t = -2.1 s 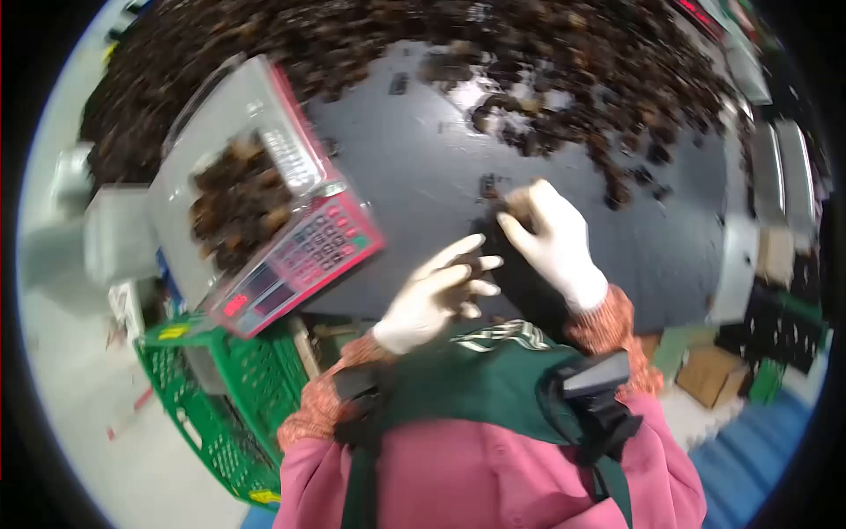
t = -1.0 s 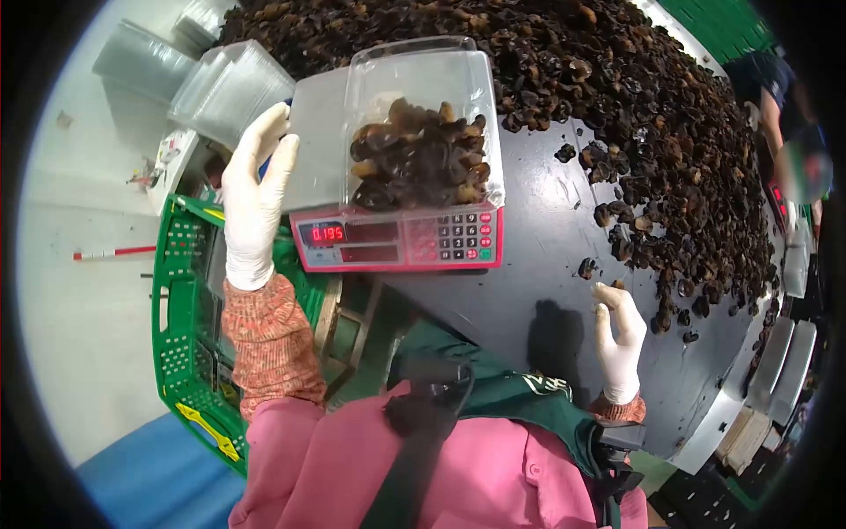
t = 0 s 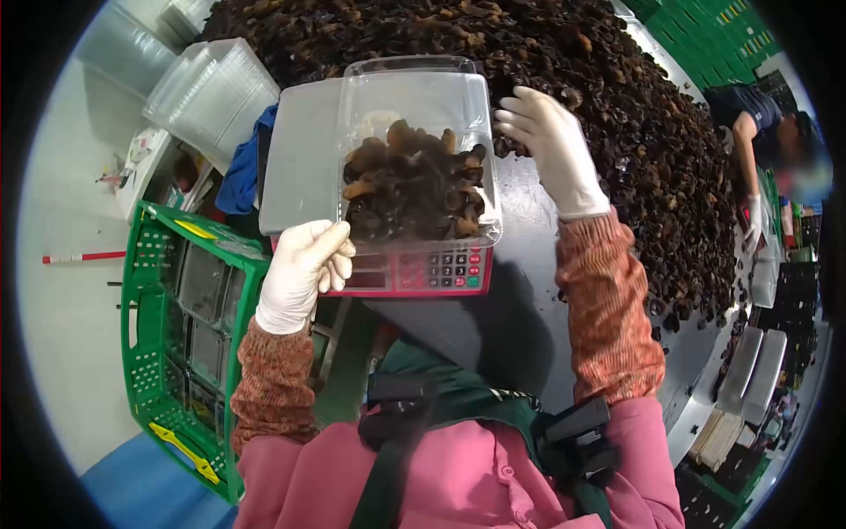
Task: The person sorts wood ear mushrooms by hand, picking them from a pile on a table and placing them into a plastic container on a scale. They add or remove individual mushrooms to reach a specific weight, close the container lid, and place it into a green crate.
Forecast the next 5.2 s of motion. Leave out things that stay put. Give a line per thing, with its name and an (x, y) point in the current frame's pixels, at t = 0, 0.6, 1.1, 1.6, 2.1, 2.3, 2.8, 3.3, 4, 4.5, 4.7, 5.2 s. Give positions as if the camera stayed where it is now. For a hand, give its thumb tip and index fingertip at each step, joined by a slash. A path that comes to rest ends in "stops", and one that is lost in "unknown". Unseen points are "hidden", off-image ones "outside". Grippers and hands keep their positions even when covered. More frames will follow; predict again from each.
clear plastic clamshell container: (416, 175) (412, 190) (387, 213) (224, 375) hidden hidden hidden hidden hidden hidden hidden hidden
clear plastic clamshell container: hidden hidden hidden hidden hidden (212, 94) (338, 88) (379, 141) stops
handful of wood ear mushrooms: hidden hidden hidden hidden hidden hidden hidden hidden (562, 346) (567, 355) (565, 356) (571, 361)
left hand: (341, 223)/(345, 250) (338, 242)/(351, 255) (282, 312)/(290, 264) (234, 341)/(239, 346) (200, 97)/(194, 86) (190, 89)/(186, 89) (298, 163)/(293, 168) (526, 322)/(539, 309) (576, 323)/(582, 342) (583, 315)/(593, 338) (580, 326)/(591, 343) (596, 341)/(596, 343)
right hand: (534, 92)/(513, 90) (491, 231)/(489, 233) (462, 287)/(479, 271) (473, 272)/(457, 259) (573, 301)/(557, 287) (608, 350)/(598, 337) (592, 345)/(598, 332) (574, 307)/(576, 300) (642, 332)/(660, 323) (623, 347)/(638, 332) (669, 320)/(682, 324) (663, 318)/(669, 311)

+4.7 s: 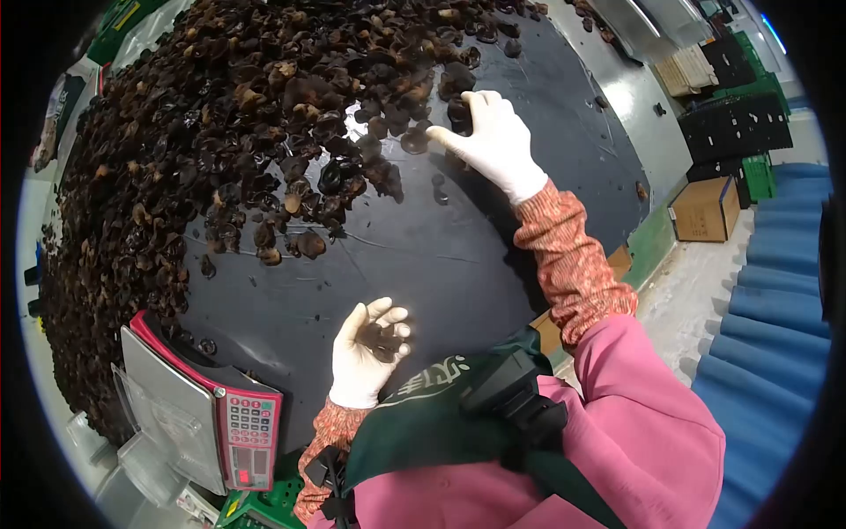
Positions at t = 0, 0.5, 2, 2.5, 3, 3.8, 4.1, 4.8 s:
handful of wood ear mushrooms: (381, 341) (385, 343) (355, 348) (168, 470) (182, 465) hidden hidden hidden
handful of wood ear mushrooms: hidden hidden (305, 228) (294, 219) (137, 424) hidden hidden hidden
handful of wood ear mushrooms: hidden hidden hidden hidden hidden hidden (277, 263) (296, 253)
left hand: (354, 306)/(382, 301) (368, 313)/(391, 288) (325, 333)/(349, 310) (154, 473)/(136, 448) (177, 478)/(158, 469) (184, 507)/(163, 482) (266, 369)/(252, 341) (288, 265)/(282, 251)
right hand: (434, 138)/(462, 108) (413, 162)/(413, 141) (313, 232)/(304, 207) (277, 174)/(264, 190) (119, 422)/(132, 422) (305, 237)/(290, 236) (399, 207)/(388, 199) (307, 225)/(313, 210)

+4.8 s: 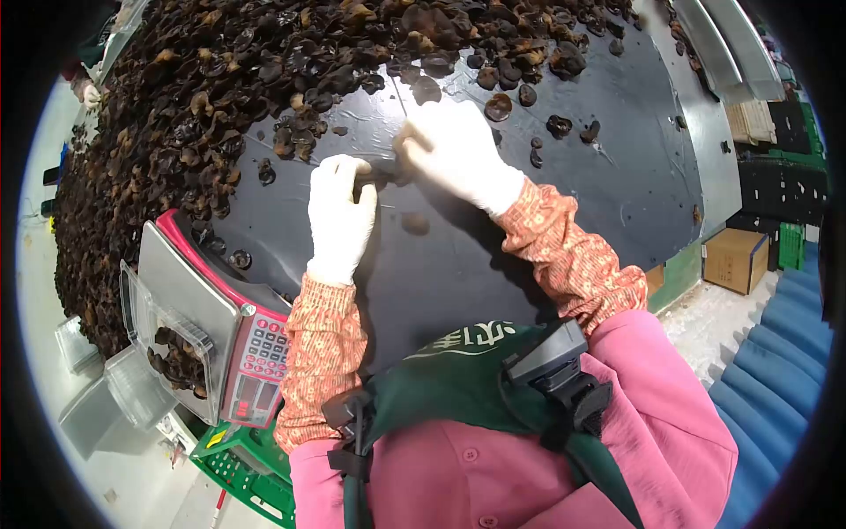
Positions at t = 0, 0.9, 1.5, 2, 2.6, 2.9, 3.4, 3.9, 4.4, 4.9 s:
handful of wood ear mushrooms: (381, 175) (397, 223) (455, 201) (250, 277) (184, 347) (184, 347) hidden hidden hidden hidden
ragged wood ear mushroom piece: hidden (413, 171) (413, 171) (413, 171) (413, 171) (413, 171) (413, 171) (426, 172) (476, 250) (476, 250)
small bunch of wood ear mushrooms: hidden hidden hidden hidden hidden hidden (477, 131) (477, 131) (484, 120) (561, 128)
left hand: (366, 186)/(365, 169) (397, 227)/(394, 207) (455, 227)/(440, 176) (262, 314)/(207, 283) (168, 404)/(149, 397) (165, 414)/(152, 407) (167, 381)/(156, 363) (160, 415)/(144, 401) (152, 429)/(135, 411) (159, 428)/(143, 417)
right hand: (404, 148)/(412, 134) (526, 141)/(527, 145) (476, 204)/(464, 175) (251, 303)/(218, 270) (190, 277)/(183, 258) (401, 164)/(389, 156) (487, 171)/(479, 155) (427, 207)/(435, 197) (474, 134)/(479, 112) (570, 116)/(566, 115)

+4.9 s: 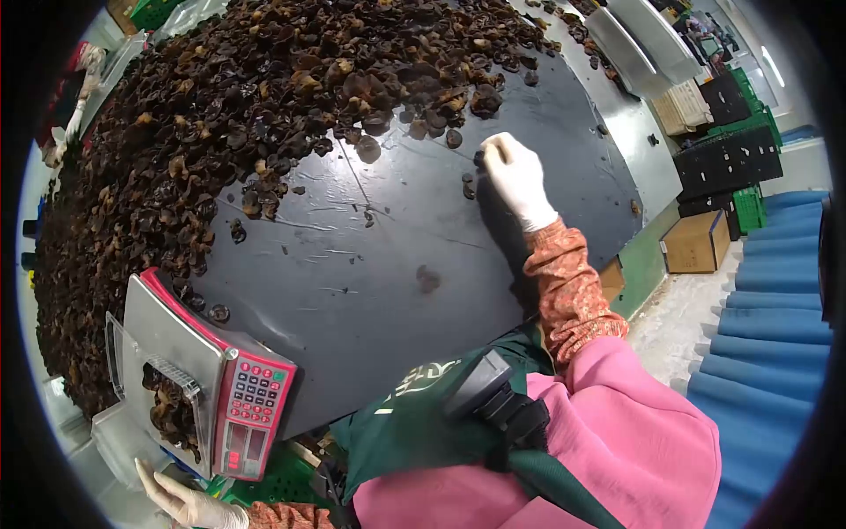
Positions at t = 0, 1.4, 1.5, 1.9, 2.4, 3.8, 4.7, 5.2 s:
small bunch of wood ear mushrooms: (482, 159) (400, 154) (330, 193) (157, 418) hidden hidden hidden hidden
round wood ear mushroom: hidden hidden hidden hidden hidden (331, 335) (187, 376) hidden
left hand: (153, 473)/(136, 462) (183, 499)/(167, 490) (182, 494)/(164, 485) (197, 508)/(177, 503) (199, 503)/(182, 500) (178, 489)/(164, 479) (193, 491)/(175, 484) (203, 495)/(186, 487)
right hand: (488, 146)/(486, 147) (397, 164)/(399, 154) (327, 208)/(325, 194) (162, 427)/(145, 414) (139, 369)/(127, 343) (398, 204)/(380, 196) (183, 395)/(169, 386) (135, 342)/(133, 335)

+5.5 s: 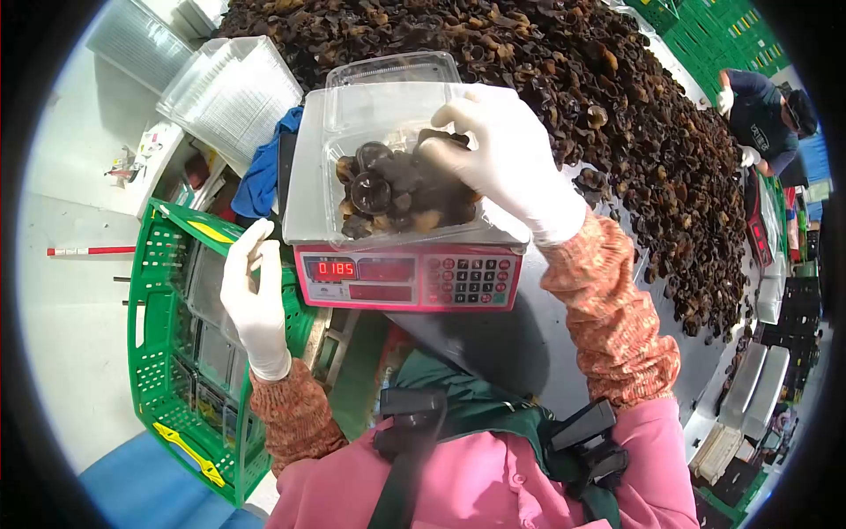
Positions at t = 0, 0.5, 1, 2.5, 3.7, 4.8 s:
clear plastic clamshell container: (403, 165) (403, 165) (403, 165) (181, 263) hidden hidden
clear plastic clamshell container: hidden hidden hidden hidden (230, 97) (433, 150)
left hand: (272, 248)/(263, 224) (269, 247)/(260, 223) (272, 249)/(287, 237) (174, 354)/(192, 363) (213, 90)/(207, 89) (599, 308)/(628, 279)
right hand: (433, 142)/(449, 130) (502, 97)/(493, 108) (492, 92)/(482, 89) (350, 294)/(333, 211) (613, 341)/(606, 322) (621, 367)/(627, 350)

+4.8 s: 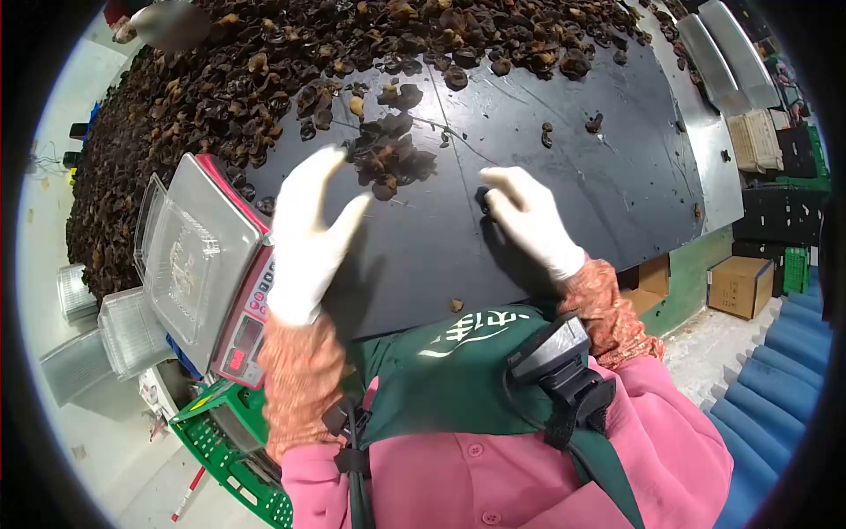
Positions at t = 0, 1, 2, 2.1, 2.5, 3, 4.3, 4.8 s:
cluster of wood ear mushrooms: (390, 155) (392, 218) (397, 234) (397, 234) (384, 234) (390, 239) (379, 235) (385, 225)
left hand: (358, 201)/(338, 154) (424, 289)/(357, 228) (412, 274)/(342, 230) (411, 273)/(345, 231) (410, 271)/(339, 230) (409, 270)/(337, 230) (408, 269)/(333, 231) (409, 287)/(349, 240)
right hand: (493, 196)/(485, 174) (427, 244)/(411, 232) (416, 159)/(410, 148) (415, 159)/(413, 149) (407, 176)/(382, 165) (403, 201)/(380, 191) (345, 179)/(325, 168) (425, 243)/(393, 185)

